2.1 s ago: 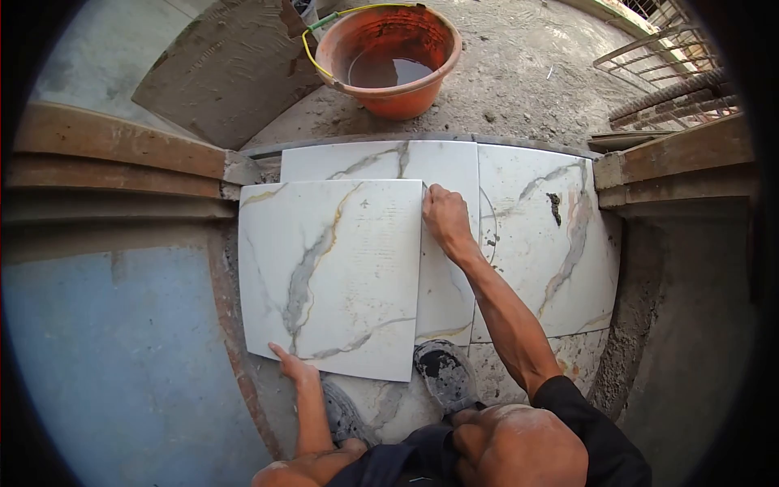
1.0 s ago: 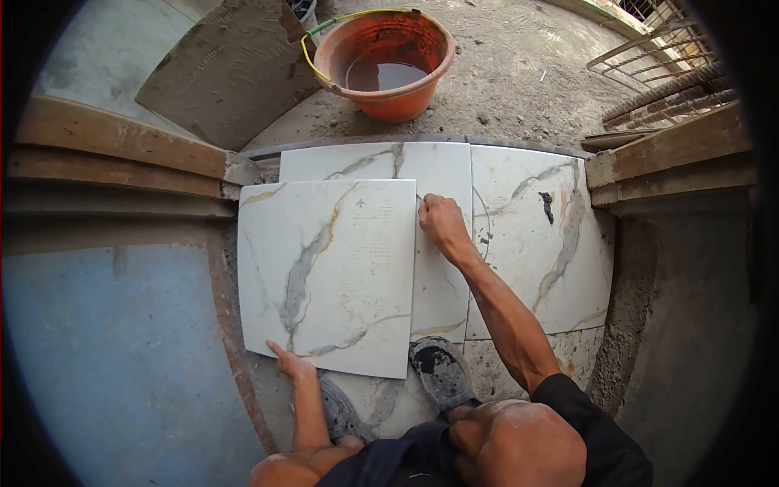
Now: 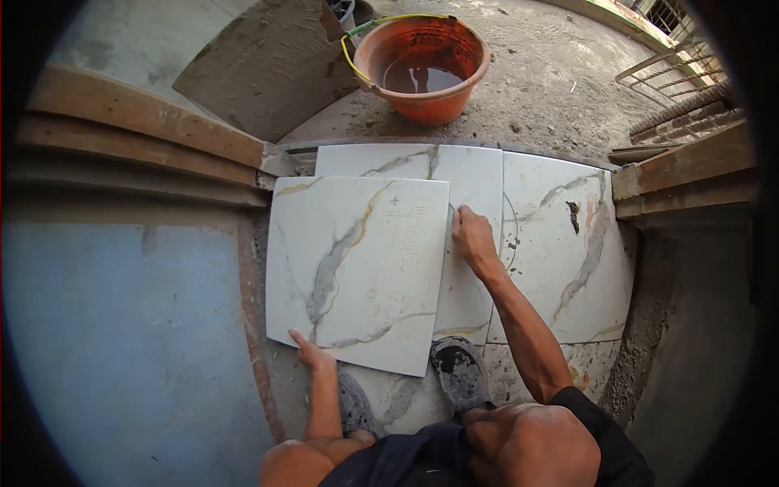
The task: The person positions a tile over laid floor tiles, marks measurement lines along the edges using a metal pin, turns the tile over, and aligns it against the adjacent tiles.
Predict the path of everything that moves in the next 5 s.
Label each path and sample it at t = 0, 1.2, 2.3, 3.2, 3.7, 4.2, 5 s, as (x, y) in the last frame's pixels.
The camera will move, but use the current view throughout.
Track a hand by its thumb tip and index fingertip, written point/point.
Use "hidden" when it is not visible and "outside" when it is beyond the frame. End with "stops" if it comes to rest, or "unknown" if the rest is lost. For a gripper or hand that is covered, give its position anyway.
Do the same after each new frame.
thin metal pin: (453, 208) (457, 257) (463, 236) (446, 230) (439, 237) (437, 243) (438, 245)
right hand: (457, 211)/(460, 217) (452, 264)/(444, 276) (460, 246)/(449, 252) (448, 241)/(445, 241) (445, 246)/(442, 248) (440, 252)/(438, 254) (444, 254)/(443, 257)

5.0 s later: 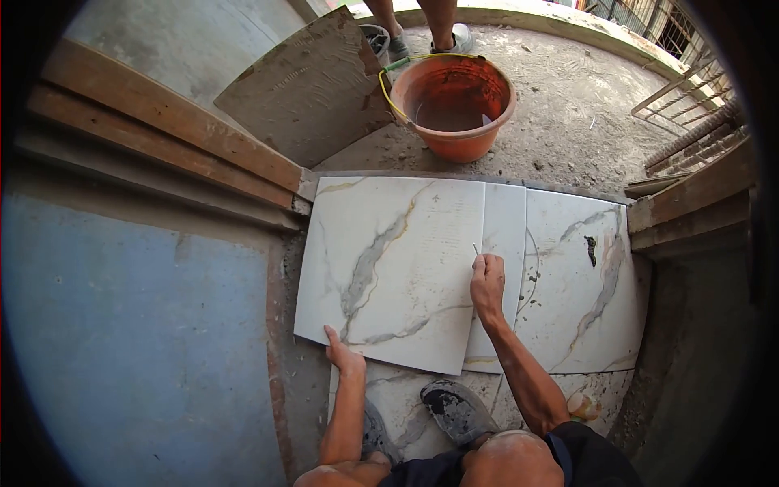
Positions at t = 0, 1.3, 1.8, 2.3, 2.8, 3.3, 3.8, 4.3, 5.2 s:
thin metal pin: (476, 250) (472, 168) (387, 169) (383, 168) (390, 163) (500, 204) (487, 188) (486, 186) (484, 209)
right hand: (481, 256)/(478, 262) (478, 176)/(479, 179) (395, 172)/(396, 171) (388, 173)/(392, 172) (396, 173)/(398, 171) (506, 212)/(507, 219) (490, 193)/(493, 202) (493, 194)/(495, 202) (491, 222)/(491, 226)

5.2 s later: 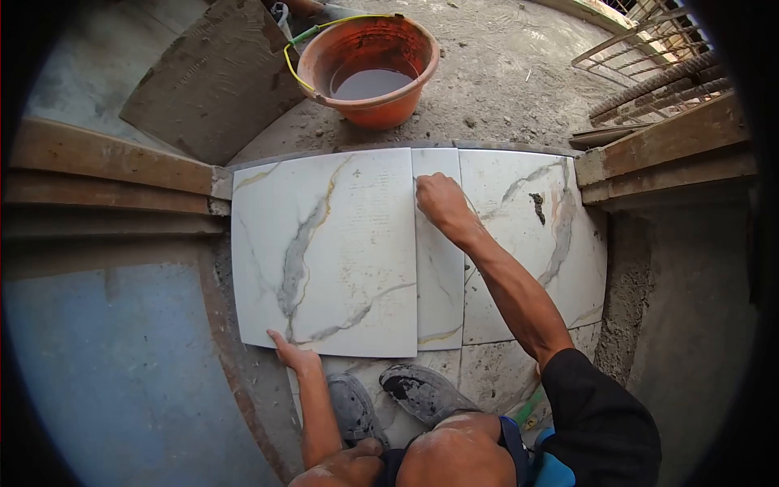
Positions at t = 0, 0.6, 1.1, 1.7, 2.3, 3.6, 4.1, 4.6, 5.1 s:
white marble-pattern tile: (323, 253) (321, 251) (322, 251) (323, 251) (324, 252) (310, 312) (166, 355) (215, 320) (162, 353)
thin metal pin: (415, 178) (422, 173) (415, 163) (417, 168) (416, 152) (420, 290) (340, 326) (388, 275) hidden
left hand: (269, 330)/(277, 326) (270, 331)/(277, 328) (268, 330)/(277, 326) (269, 330)/(276, 326) (270, 330)/(277, 327) (252, 408)/(254, 394) outside/(162, 473) (113, 447)/(127, 416) (36, 350)/(51, 308)
right hand: (424, 191)/(426, 195) (433, 181)/(434, 188) (421, 169)/(425, 174) (425, 179)/(428, 182) (422, 159)/(424, 163) (425, 303)/(417, 308) (352, 342)/(340, 348) (396, 293)/(385, 303) unknown

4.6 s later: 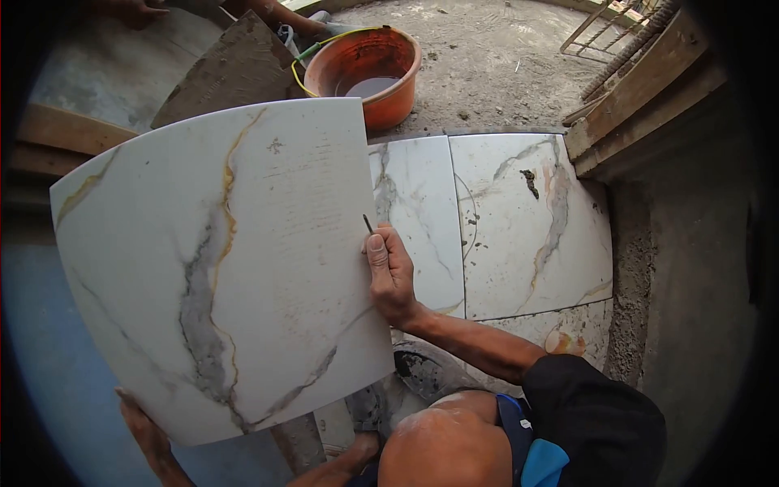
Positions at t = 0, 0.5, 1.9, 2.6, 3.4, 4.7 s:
white marble-pattern tile: (225, 265) (177, 249) (338, 305) (332, 299) (310, 280) (314, 280)
thin metal pin: (368, 225) hidden (443, 283) (418, 267) (378, 236) (376, 234)
left hand: (117, 389)/(138, 370) (66, 281)/(87, 255) (251, 338)/(272, 339) (253, 324)/(273, 337) (242, 300)/(248, 306) (263, 353)/(263, 358)

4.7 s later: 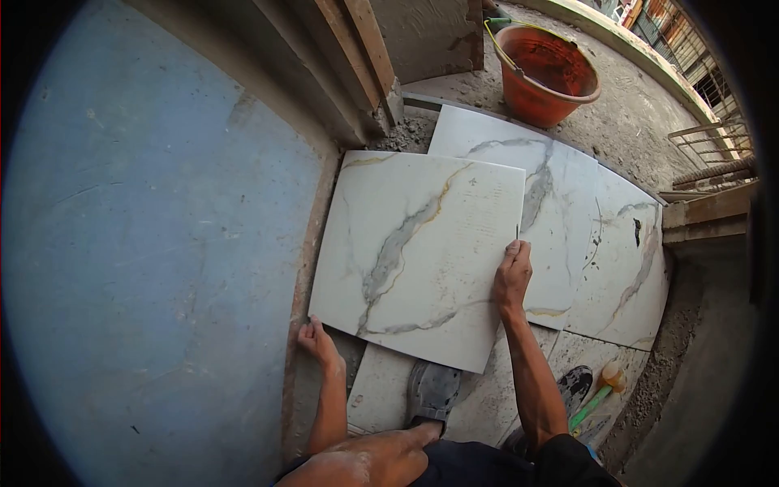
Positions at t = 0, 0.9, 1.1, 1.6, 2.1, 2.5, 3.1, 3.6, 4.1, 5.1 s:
white marble-pattern tile: (417, 256) (409, 253) (413, 254) (423, 246) (425, 243) (424, 241) (416, 250) (417, 243) (421, 240) (416, 247)
left hand: (311, 317)/(304, 321) (309, 296)/(325, 291) (309, 299)/(325, 292) (301, 294)/(316, 282) (304, 297)/(303, 292) (308, 294)/(307, 291) (303, 297)/(313, 290) (297, 300)/(303, 292) (301, 296)/(304, 291) (303, 294)/(318, 284)

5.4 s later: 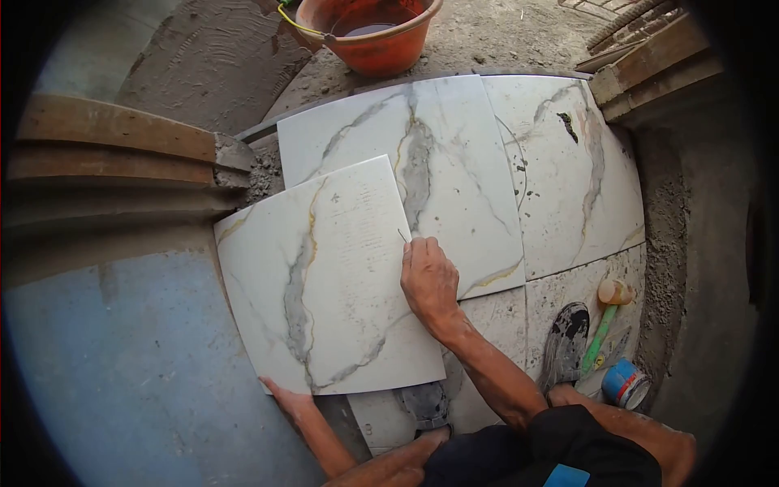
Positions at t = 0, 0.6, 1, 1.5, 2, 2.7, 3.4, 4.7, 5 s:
white marble-pattern tile: (324, 282) (329, 283) (313, 313) (323, 296) (325, 293) (321, 292) (324, 286) (324, 278) (322, 273)
thin metal pin: (402, 235) (448, 275) (424, 292) (419, 292) (417, 294) (414, 291) (407, 294) (393, 135) (396, 134)
right hand: (408, 248)/(416, 254) (453, 285)/(448, 295) (429, 300)/(432, 310) (426, 304)/(432, 308) (424, 306)/(428, 308) (419, 304)/(427, 303) (419, 304)/(424, 306) (401, 148)/(394, 151) (404, 146)/(394, 151)

